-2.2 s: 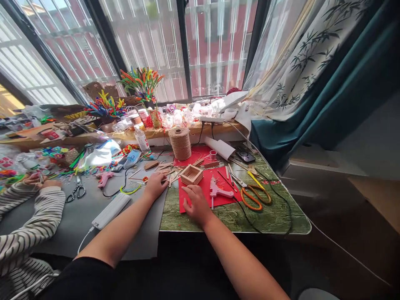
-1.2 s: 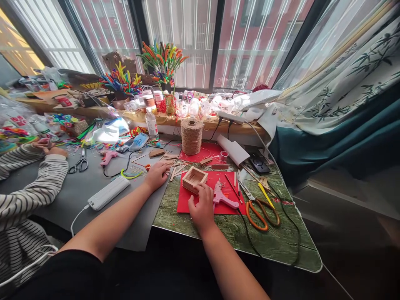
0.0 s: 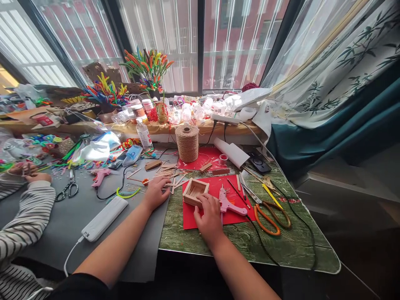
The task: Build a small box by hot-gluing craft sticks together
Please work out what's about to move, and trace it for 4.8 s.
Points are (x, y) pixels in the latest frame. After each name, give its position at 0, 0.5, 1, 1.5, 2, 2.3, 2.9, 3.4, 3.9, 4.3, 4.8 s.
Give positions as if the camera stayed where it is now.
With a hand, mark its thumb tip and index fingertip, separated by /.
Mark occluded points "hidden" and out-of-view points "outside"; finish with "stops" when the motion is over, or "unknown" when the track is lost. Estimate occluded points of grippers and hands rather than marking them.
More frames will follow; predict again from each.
small craft-stick box: (196, 192) (187, 197) (190, 201) (193, 199) (196, 199) (194, 200) (197, 204) stops
light pink hot glue gun: (227, 205) (227, 205) (227, 205) (227, 205) (227, 205) (224, 202) (235, 189) (230, 195) (229, 195) (231, 197) (232, 199)
left hand: (168, 188)/(172, 183) (183, 213)/(181, 182) (181, 202)/(181, 185) (182, 205)/(182, 186) (192, 214)/(187, 187) (191, 213)/(183, 188) (191, 216)/(193, 210) (193, 212)/(194, 206) (192, 212)/(192, 208) (193, 214)/(191, 209) (160, 187)/(162, 187)
right hand: (199, 208)/(196, 198) (192, 215)/(188, 205) (196, 208)/(204, 190) (199, 208)/(205, 190) (204, 204)/(207, 194) (226, 210)/(220, 198) (233, 207)/(235, 191) (221, 199)/(223, 198) (219, 203)/(220, 199) (221, 204)/(222, 198) (221, 205)/(220, 194)

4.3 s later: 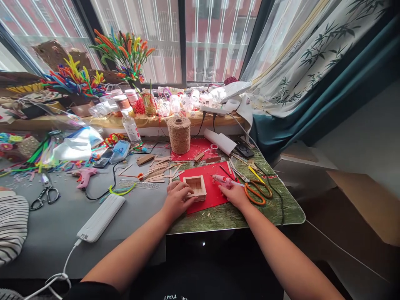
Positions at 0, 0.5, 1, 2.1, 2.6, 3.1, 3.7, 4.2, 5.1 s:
light pink hot glue gun: (224, 181) (226, 182) (228, 182) (223, 177) (209, 179) (210, 180) (209, 182) (210, 182) (212, 189)
wooden craft stick: hidden hidden (170, 170) (186, 170) (181, 183) (182, 188) stops
left hand: (196, 197)/(194, 194) (158, 179)/(160, 179) (172, 171)/(173, 167) (186, 171)/(187, 169) (186, 180)/(187, 177) (187, 185)/(186, 182) stops
right hand: (219, 186)/(218, 181) (220, 186)/(217, 177) (221, 187)/(220, 183) (211, 181)/(212, 183) (197, 182)/(199, 183) (197, 183)/(199, 189) (197, 187)/(202, 193) (196, 187)/(199, 191) (197, 194)/(197, 188)

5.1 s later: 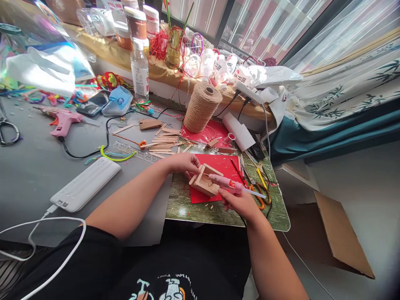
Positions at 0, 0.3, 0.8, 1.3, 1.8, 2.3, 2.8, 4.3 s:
light pink hot glue gun: (227, 184) (223, 190) (222, 189) (222, 189) (225, 189) (227, 188) (229, 188) (241, 176)
left hand: (202, 176)/(200, 171) (203, 176)/(200, 172) (202, 176)/(200, 172) (202, 176)/(201, 172) (205, 170)/(199, 167) stops
right hand: (218, 189)/(213, 180) (215, 196)/(207, 185) (214, 196)/(205, 184) (215, 197)/(206, 185) (218, 198)/(208, 185) (220, 196)/(210, 184) (221, 196)/(211, 184) (234, 176)/(233, 180)

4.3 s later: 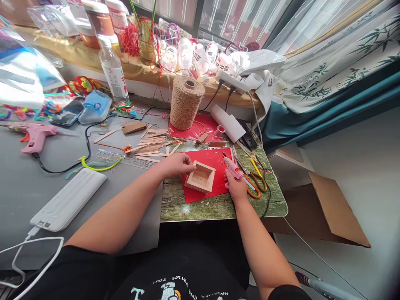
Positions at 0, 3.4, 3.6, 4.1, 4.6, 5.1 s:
light pink hot glue gun: (233, 168) (241, 183) (237, 187) stops
wooden craft stick: hidden (163, 152) (207, 171) (210, 179) (212, 175) (211, 175)
left hand: (197, 169)/(190, 170) (161, 157)/(157, 157) (206, 179)/(202, 177) (210, 180)/(209, 180) stops
right hand: (226, 170)/(226, 174) (235, 187)/(228, 182) (231, 192)/(224, 187) unknown

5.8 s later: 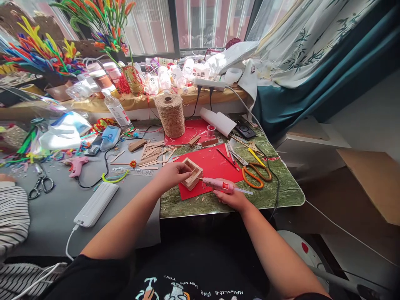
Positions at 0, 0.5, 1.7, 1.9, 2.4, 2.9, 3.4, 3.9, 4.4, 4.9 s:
light pink hot glue gun: (220, 185) (211, 190) (212, 190) (212, 189) (217, 184) (227, 176) (228, 175) (228, 174) (225, 170) (223, 168)
left hand: (191, 174)/(191, 175) (191, 174)/(190, 175) (192, 174)/(191, 175) (192, 174)/(190, 175) (193, 174)/(191, 174) (196, 177)/(195, 178) (196, 177)/(194, 180) (198, 177)/(195, 177) (192, 174)/(189, 174) (186, 187)/(185, 182)
right hand: (213, 191)/(210, 186) (205, 197)/(198, 189) (205, 197)/(198, 190) (206, 196)/(198, 188) (210, 191)/(204, 186) (220, 180)/(218, 181) (221, 178)/(220, 180) (221, 178)/(220, 180) (220, 173)/(219, 173) (221, 176)/(226, 171)

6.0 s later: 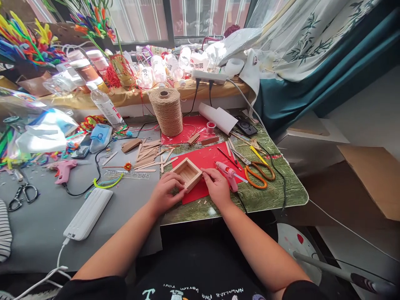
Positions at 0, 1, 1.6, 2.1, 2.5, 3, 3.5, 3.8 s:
left hand: (185, 190)/(183, 191) (183, 190)/(184, 189) (184, 190)/(185, 189) (185, 189)/(181, 180) (188, 193)/(176, 164) (187, 195)/(179, 166) (186, 196)/(183, 167) (186, 196)/(183, 167)
right hand: (205, 173)/(200, 169) (205, 174)/(203, 172) (205, 174)/(203, 172) (204, 176)/(202, 169) (201, 181)/(200, 177) (202, 181)/(200, 177) (203, 178)/(200, 167) (203, 178)/(199, 167)

